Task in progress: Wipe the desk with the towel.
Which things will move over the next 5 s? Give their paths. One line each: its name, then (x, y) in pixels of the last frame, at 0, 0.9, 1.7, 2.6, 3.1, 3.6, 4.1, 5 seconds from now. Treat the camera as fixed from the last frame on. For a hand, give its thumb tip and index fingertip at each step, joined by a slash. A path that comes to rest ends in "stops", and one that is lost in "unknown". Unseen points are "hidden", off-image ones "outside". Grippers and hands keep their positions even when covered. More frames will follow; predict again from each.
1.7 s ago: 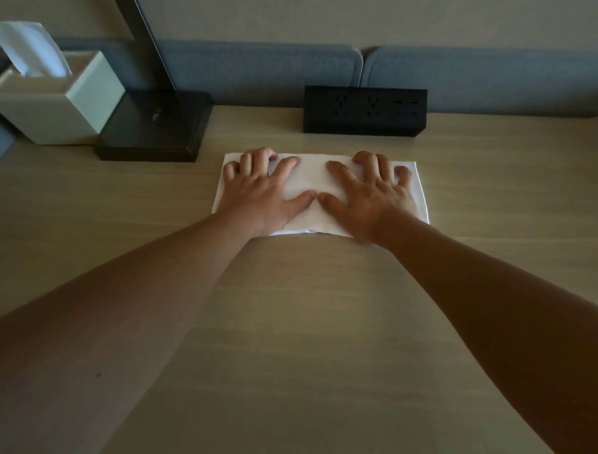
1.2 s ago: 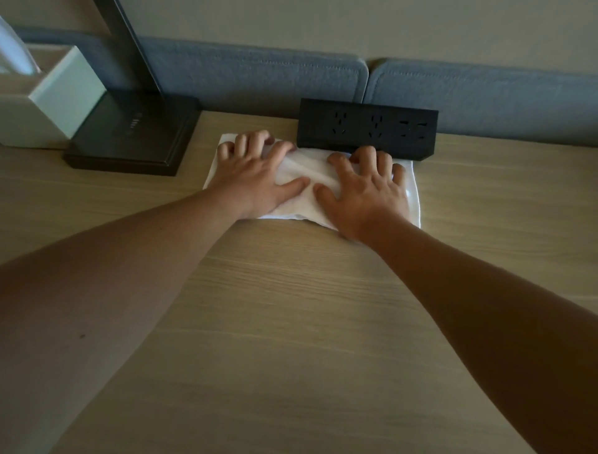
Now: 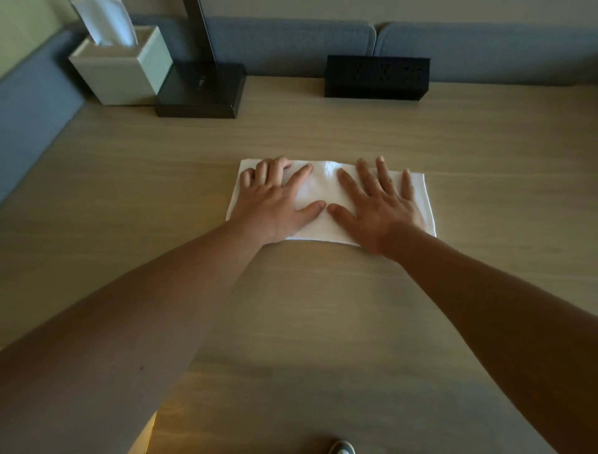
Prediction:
white folded towel: (332, 201) (247, 323) (246, 252) (261, 147) (273, 131) (270, 142) (257, 184) (172, 289)
left hand: (322, 202)/(307, 163) (229, 324)/(222, 266) (233, 250)/(223, 207) (253, 144)/(238, 120) (261, 127)/(246, 113) (257, 140)/(248, 122) (243, 183)/(231, 151) (151, 290)/(153, 240)
right hand: (332, 204)/(342, 168) (240, 331)/(259, 268) (242, 258)/(257, 216) (259, 145)/(270, 127) (266, 122)/(275, 107) (268, 139)/(273, 116) (255, 182)/(265, 154) (164, 295)/(191, 243)

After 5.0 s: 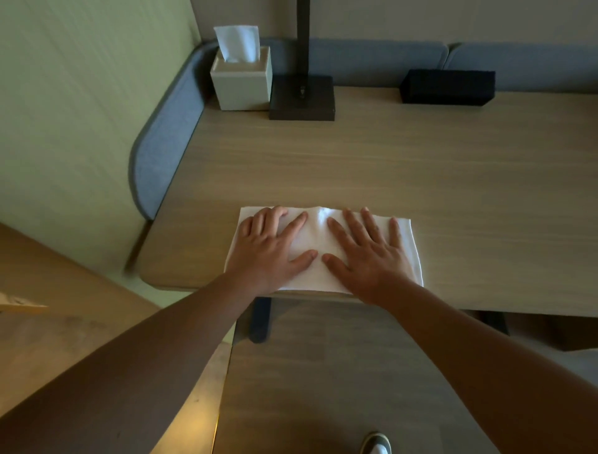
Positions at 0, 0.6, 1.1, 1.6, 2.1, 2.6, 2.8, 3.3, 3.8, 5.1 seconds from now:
white folded towel: (323, 250) (301, 256) (306, 211) (306, 159) (303, 143) (300, 151) (297, 163) (286, 214) (258, 258) (250, 166)
left hand: (312, 249)/(299, 214) (290, 253)/(279, 217) (295, 206)/(285, 178) (298, 154)/(287, 133) (294, 138)/(285, 124) (290, 148)/(280, 126) (286, 162)/(276, 138) (273, 214)/(264, 182) (243, 256)/(235, 219) (241, 161)/(233, 138)
right hand: (326, 252)/(333, 215) (305, 255)/(312, 216) (311, 208)/(314, 179) (311, 155)/(312, 138) (307, 138)/(309, 125) (303, 150)/(305, 130) (299, 162)/(301, 141) (289, 215)/(293, 186) (262, 258)/(270, 224) (252, 165)/(256, 147)

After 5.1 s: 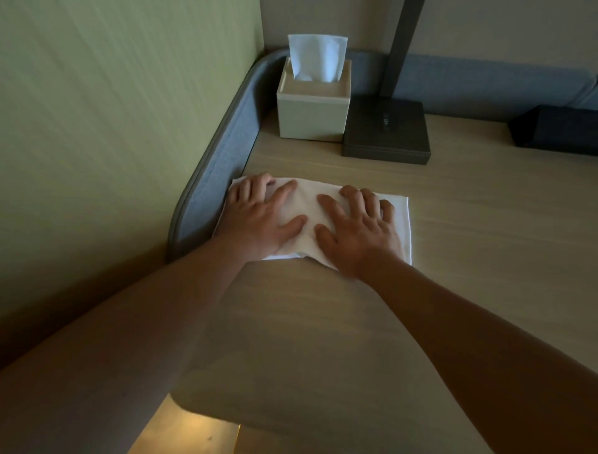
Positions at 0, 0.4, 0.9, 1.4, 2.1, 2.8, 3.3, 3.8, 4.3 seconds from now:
white folded towel: (314, 221) (316, 185) (316, 174) (328, 185) (460, 236) (513, 189) (502, 183) (474, 156) (464, 137)
left hand: (304, 216)/(293, 180) (310, 181)/(296, 149) (311, 176)/(297, 139) (323, 182)/(307, 154) (452, 233)/(429, 194) (502, 153)/(501, 144) (463, 155)/(460, 136) (450, 177)/(453, 160) (446, 162)/(441, 144)
right hand: (319, 224)/(323, 195) (321, 187)/(325, 165) (323, 173)/(326, 165) (335, 189)/(335, 167) (475, 235)/(470, 209) (530, 171)/(505, 152) (477, 168)/(466, 142) (451, 143)/(447, 119) (442, 123)/(436, 100)

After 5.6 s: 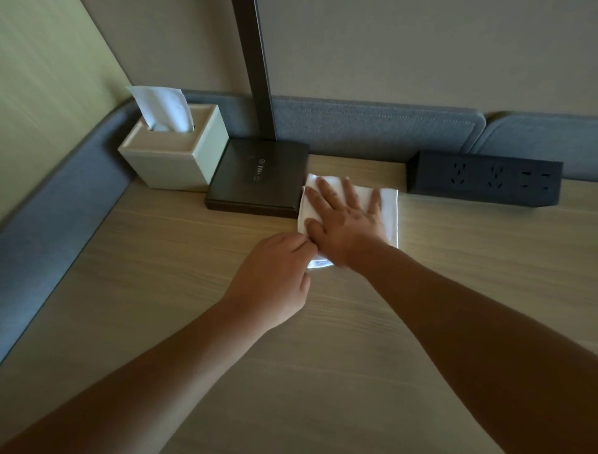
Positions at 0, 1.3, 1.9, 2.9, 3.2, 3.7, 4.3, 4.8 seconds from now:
white folded towel: (349, 222) (376, 317) (379, 329) (199, 332) (116, 331) (107, 305) (107, 294) (119, 294)
left hand: (304, 268)/(321, 252) (294, 332)/(284, 280) (351, 317)/(364, 271) (189, 386)/(195, 316) (111, 377)/(106, 313) (99, 340)/(92, 283) (109, 337)/(106, 280) (124, 336)/(121, 279)
right hand: (309, 218)/(310, 183) (394, 316)/(401, 269) (385, 329)/(387, 268) (203, 276)/(226, 230) (115, 275)/(133, 227) (107, 234)/(114, 203) (105, 236)/(118, 197) (114, 240)/(129, 198)

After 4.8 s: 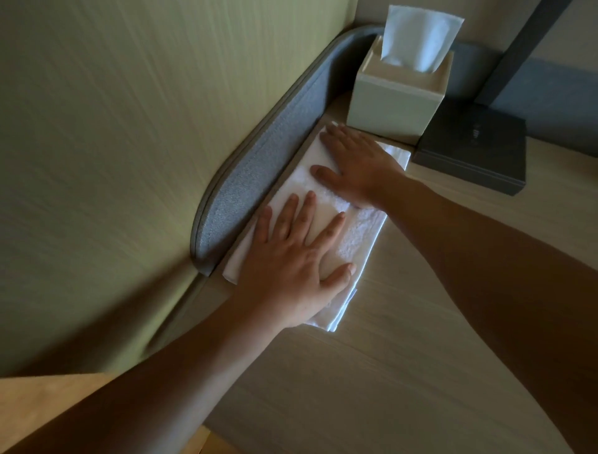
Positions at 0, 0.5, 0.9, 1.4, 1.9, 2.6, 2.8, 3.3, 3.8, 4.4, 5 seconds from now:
white folded towel: (316, 223) (405, 268) (536, 325) outside outside outside outside outside outside outside outside
left hand: (351, 264)/(340, 207) (464, 324)/(438, 257) outside/(585, 317) outside outside outside outside outside outside outside outside
right hand: (313, 167)/(325, 129) (390, 209)/(392, 162) (505, 254)/(499, 200) outside outside outside outside outside outside outside outside

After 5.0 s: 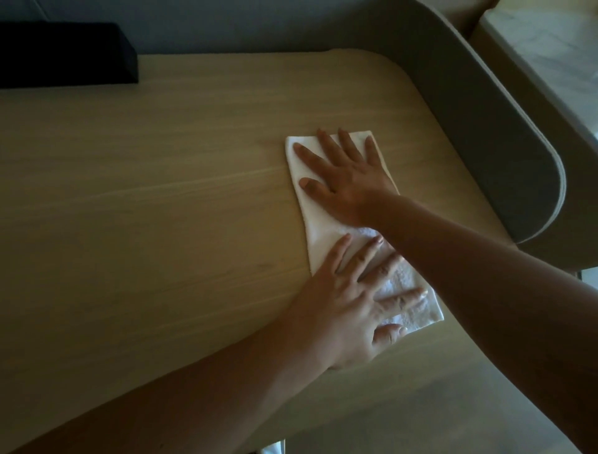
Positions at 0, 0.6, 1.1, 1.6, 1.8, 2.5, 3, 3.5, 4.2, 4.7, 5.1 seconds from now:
white folded towel: (357, 229) (151, 278) outside outside outside outside outside outside outside (147, 337) (290, 298)
left hand: (404, 324)/(424, 282) (175, 395)/(212, 335) outside outside outside outside outside outside outside (199, 409)/(180, 352) (354, 352)/(315, 310)
right hand: (305, 178)/(300, 142) (97, 209)/(100, 162) outside outside outside outside outside outside outside (70, 274)/(71, 215) (219, 245)/(207, 194)

